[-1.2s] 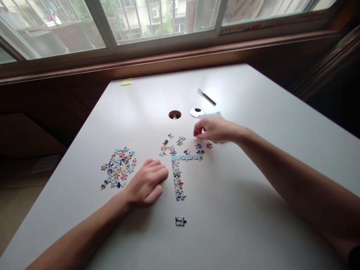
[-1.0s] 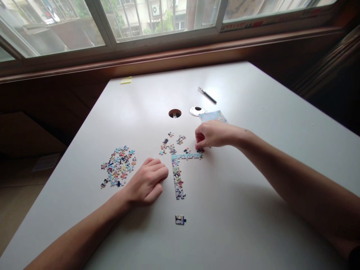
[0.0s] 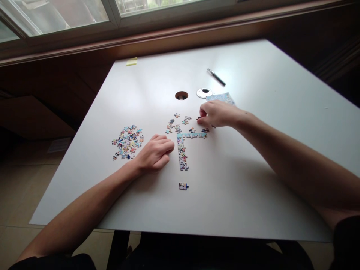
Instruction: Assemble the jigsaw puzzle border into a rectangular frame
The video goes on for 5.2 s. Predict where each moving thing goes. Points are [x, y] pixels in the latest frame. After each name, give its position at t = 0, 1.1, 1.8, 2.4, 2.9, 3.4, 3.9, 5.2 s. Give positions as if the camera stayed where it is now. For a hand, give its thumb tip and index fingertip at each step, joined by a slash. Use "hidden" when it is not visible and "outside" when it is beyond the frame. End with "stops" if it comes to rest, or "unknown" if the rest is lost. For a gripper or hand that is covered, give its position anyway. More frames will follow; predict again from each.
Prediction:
blue edge puzzle piece: [199, 119] [189, 127] [174, 140] [176, 147] [176, 147] [183, 159] [187, 172] [187, 171]
left hand: [166, 157]/[165, 156] [171, 152]/[171, 153] [175, 145]/[174, 138] [176, 148]/[178, 145] [178, 149]/[177, 147] [179, 163]/[182, 164] [182, 176]/[188, 176] [178, 177]/[187, 175]
right hand: [199, 121]/[203, 121] [188, 128]/[190, 128] [177, 141]/[177, 142] [178, 147]/[184, 150] [180, 147]/[185, 153] [187, 140]/[186, 142] [186, 156]/[187, 157] [214, 133]/[212, 134]

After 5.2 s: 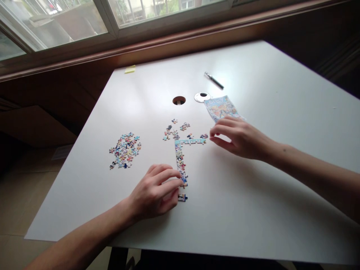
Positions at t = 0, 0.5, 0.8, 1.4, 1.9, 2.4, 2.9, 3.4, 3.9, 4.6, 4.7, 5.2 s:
dark blue and tan puzzle corner section: [182, 198] [182, 198] [182, 198] [182, 197] [184, 194] [183, 184] stops
left hand: [175, 188]/[185, 185] [181, 181]/[183, 175] [180, 177]/[183, 172] [180, 198]/[178, 196] [182, 193]/[180, 191] [181, 184]/[181, 182] [181, 185]/[181, 183] [180, 185]/[183, 184] [180, 184]/[180, 185] [181, 183]/[179, 187] [182, 183]/[181, 185] [187, 184]/[184, 145]
right hand: [213, 138]/[210, 139] [223, 145]/[222, 146] [222, 145]/[222, 146] [222, 146]/[221, 146] [223, 145]/[222, 146] [208, 197]/[191, 187] [208, 197]/[190, 185] [208, 198]/[187, 184] [207, 198]/[188, 183] [207, 198]/[189, 184] [208, 200]/[190, 185] [209, 175]/[200, 163]

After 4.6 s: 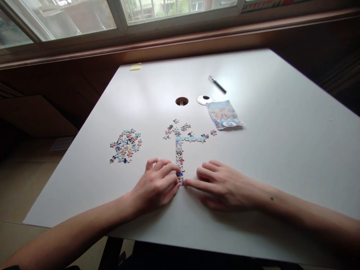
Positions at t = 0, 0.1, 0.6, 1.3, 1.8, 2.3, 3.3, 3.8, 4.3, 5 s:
left hand: [178, 182]/[175, 185] [179, 182]/[178, 184] [184, 183]/[184, 146] [183, 184]/[183, 149] [182, 185]/[184, 148] [182, 184]/[184, 147] [168, 138]/[167, 141] [167, 130]/[170, 131] [162, 129]/[165, 131] [162, 131]/[163, 135]
right hand: [202, 198]/[186, 184] [203, 200]/[186, 185] [206, 176]/[197, 164] [209, 161]/[201, 145] [209, 161]/[202, 147] [211, 161]/[203, 146] [222, 139]/[218, 134] [219, 133]/[215, 134] [219, 135]/[217, 135] [217, 135]/[219, 134]

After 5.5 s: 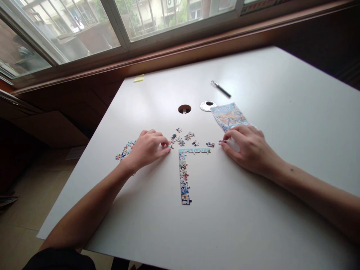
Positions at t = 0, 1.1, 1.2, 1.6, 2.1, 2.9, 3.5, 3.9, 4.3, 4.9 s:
multicolored puzzle piece: [190, 135] [190, 135] [190, 135] [190, 135] [190, 135] [190, 135] [191, 136] [192, 136] [192, 137] [209, 160]
left hand: [168, 148]/[167, 149] [171, 136]/[175, 136] [170, 136]/[173, 136] [167, 134]/[173, 133] [179, 136]/[183, 135] [189, 134]/[195, 132] [189, 135]/[190, 137] [191, 137]/[192, 139] [190, 137]/[193, 136] [211, 160]/[209, 162]

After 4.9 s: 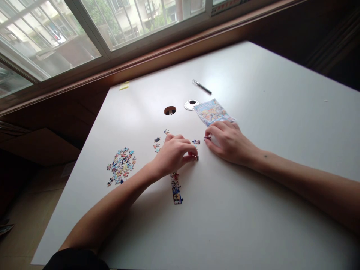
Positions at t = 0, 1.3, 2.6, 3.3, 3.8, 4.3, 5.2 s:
greenish edge puzzle piece: hidden [159, 150] [191, 153] [196, 153] stops
multicolored puzzle piece: [196, 157] [173, 138] stops
left hand: [198, 157]/[196, 159] [156, 147]/[155, 148] [189, 157]/[194, 155] [196, 154]/[197, 155] stops
right hand: [208, 140]/[207, 138] [208, 140]/[208, 138] [209, 140]/[208, 140] [204, 154]/[196, 154] [205, 153]/[196, 150] [205, 153]/[196, 148] [204, 153]/[193, 154]

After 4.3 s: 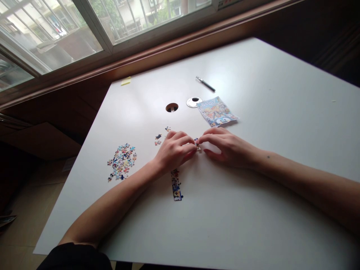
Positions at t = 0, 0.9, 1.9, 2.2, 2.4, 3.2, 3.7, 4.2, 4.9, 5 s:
left hand: [196, 149]/[195, 151] [197, 151]/[196, 152] [193, 155]/[195, 157] [195, 153]/[195, 155] [193, 154]/[195, 156] [171, 141]/[174, 143] [166, 158]/[171, 157] [165, 157]/[166, 159] [156, 155]/[155, 156] [155, 154]/[154, 155]
right hand: [206, 150]/[198, 146] [206, 151]/[194, 151] [205, 151]/[198, 153] [206, 149]/[199, 151] [208, 148]/[198, 151] [207, 141]/[201, 139] [209, 139]/[207, 139] [211, 137]/[207, 136] stops

